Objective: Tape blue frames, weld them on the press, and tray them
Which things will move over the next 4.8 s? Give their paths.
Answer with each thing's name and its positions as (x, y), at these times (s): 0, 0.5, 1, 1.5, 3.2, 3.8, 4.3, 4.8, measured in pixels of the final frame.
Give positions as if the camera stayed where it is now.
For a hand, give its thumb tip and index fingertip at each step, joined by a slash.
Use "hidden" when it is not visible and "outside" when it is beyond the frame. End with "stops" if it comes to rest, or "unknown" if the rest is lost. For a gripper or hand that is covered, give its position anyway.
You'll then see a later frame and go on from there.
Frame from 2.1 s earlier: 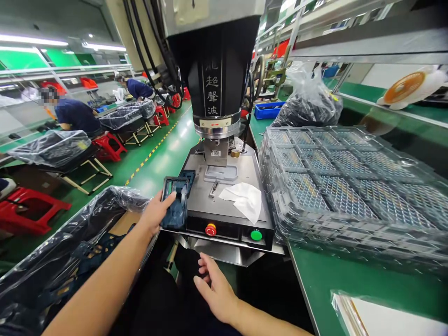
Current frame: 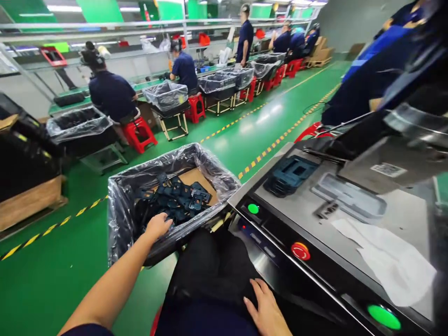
left hand: (172, 219)/(169, 217) (164, 224)/(161, 218) (169, 224)/(166, 219) (153, 209)/(145, 205) (157, 226)/(156, 210) (154, 214)/(151, 217) (150, 212)/(152, 217) (150, 219)/(147, 221)
right hand: (247, 296)/(250, 279) (234, 278)/(239, 265) stops

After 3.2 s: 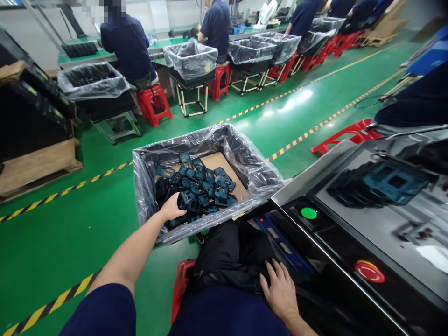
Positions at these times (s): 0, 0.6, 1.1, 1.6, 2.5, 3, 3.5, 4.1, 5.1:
left hand: (185, 211)/(184, 194) (180, 197)/(175, 199) (176, 194)/(176, 199) (175, 201)/(170, 202) (190, 206)/(173, 198) (187, 203)/(175, 197) (185, 191)/(175, 195) (189, 205)/(182, 195) (191, 207)/(186, 203)

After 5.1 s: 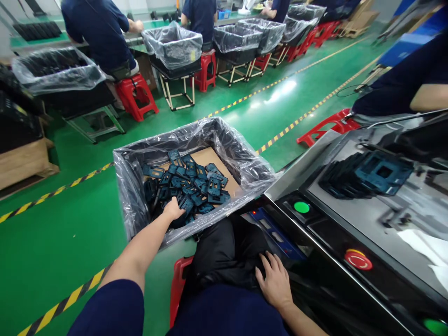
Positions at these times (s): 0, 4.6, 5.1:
stack of blue frames: (183, 204) (275, 273) (289, 284)
right hand: (258, 267)/(259, 254) (282, 279)/(268, 253) (297, 293)/(275, 252)

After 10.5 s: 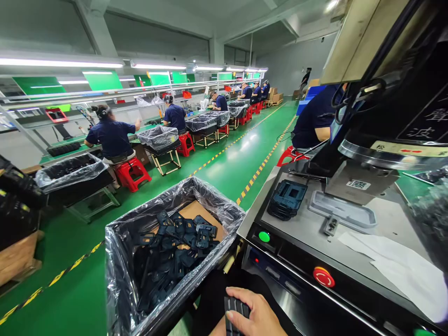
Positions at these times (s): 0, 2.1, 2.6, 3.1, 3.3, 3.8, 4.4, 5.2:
stack of blue frames: (237, 315) outside (237, 335) outside outside (233, 327) (241, 317) (240, 299)
right hand: (230, 312)/(227, 291) outside/(239, 277) (242, 322)/(240, 287) (248, 325)/(241, 290) (247, 328)/(241, 289) outside/(241, 300) outside/(240, 294) (256, 318)/(255, 290)

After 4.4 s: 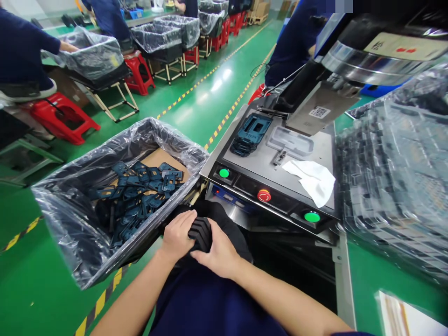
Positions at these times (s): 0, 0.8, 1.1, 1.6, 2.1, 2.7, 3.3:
stack of blue frames: (199, 234) (200, 222) (196, 227) (203, 227) (216, 225) (233, 194) (270, 109)
left hand: (188, 231)/(199, 213) (192, 225)/(178, 204) (187, 236)/(184, 207) (197, 235)/(192, 210) (209, 231)/(205, 208) (229, 190)/(224, 185) (267, 109)/(264, 113)
right hand: (195, 254)/(200, 220) (212, 231)/(213, 214) (207, 243)/(210, 218) (208, 235)/(215, 214) (222, 242)/(222, 223) (273, 238)/(258, 213) (255, 256)/(248, 231)

